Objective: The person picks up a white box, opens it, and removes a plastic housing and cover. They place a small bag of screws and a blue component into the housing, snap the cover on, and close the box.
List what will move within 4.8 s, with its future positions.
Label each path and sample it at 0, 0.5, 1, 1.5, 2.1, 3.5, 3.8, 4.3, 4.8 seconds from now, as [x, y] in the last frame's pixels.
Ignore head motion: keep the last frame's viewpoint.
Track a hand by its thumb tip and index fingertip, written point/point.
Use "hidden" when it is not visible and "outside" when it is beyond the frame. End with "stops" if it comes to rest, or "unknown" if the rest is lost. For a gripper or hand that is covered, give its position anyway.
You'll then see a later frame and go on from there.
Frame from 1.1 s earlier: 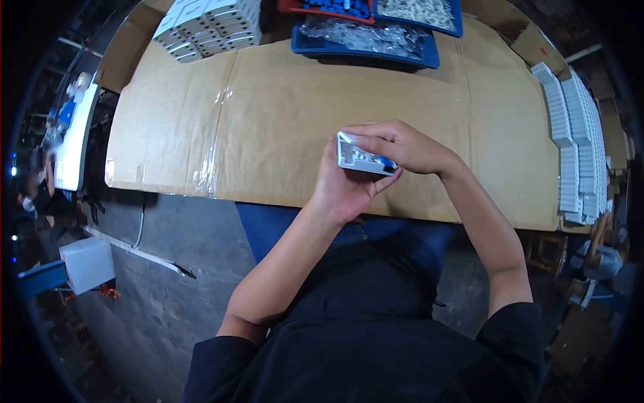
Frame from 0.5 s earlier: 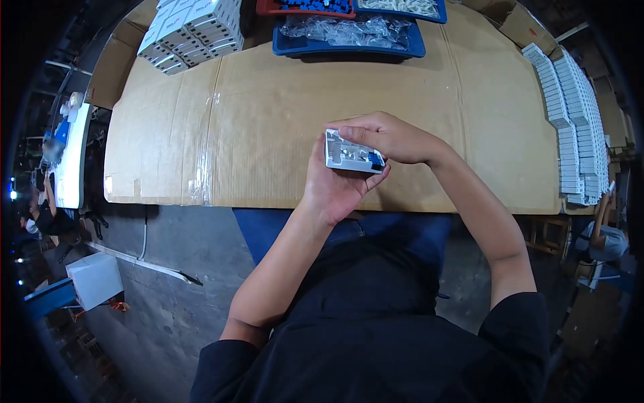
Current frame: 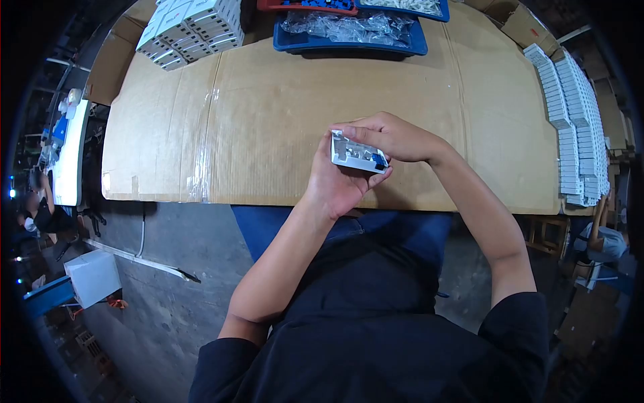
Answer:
small white printed cardboard box: [359, 153] [350, 150] [352, 153] [354, 134] [380, 135] [366, 146] [359, 153] stops
left hand: [337, 128]/[372, 131] [316, 126]/[357, 123] [321, 121]/[359, 121] [360, 144]/[356, 114] [359, 147]/[334, 101] [350, 166]/[343, 135] [353, 168]/[352, 140] [360, 167]/[357, 139] [355, 165]/[349, 143]
right hand: [345, 133]/[333, 136] [351, 135]/[330, 124] [360, 171]/[340, 125] [349, 174]/[369, 112] [379, 152]/[386, 120] [379, 163]/[382, 134] [360, 172]/[364, 134] [367, 165]/[371, 132] [365, 161]/[372, 128]

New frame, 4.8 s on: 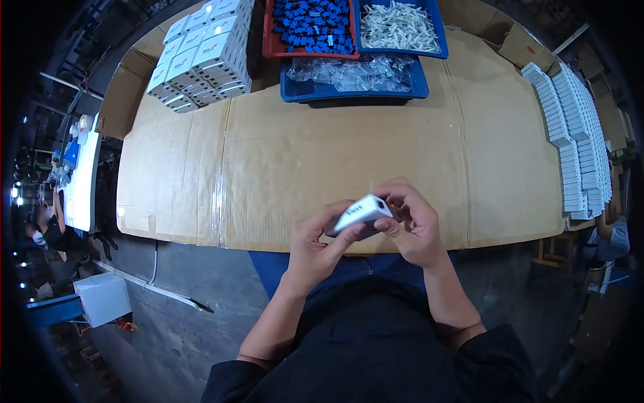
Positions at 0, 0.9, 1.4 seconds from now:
small white printed cardboard box: [361, 216] [359, 185] [392, 185]
left hand: [362, 227]/[356, 205] [329, 191]/[337, 178] [365, 225]/[357, 212]
right hand: [370, 225]/[376, 194] [397, 184]/[397, 156] [377, 221]/[408, 152]

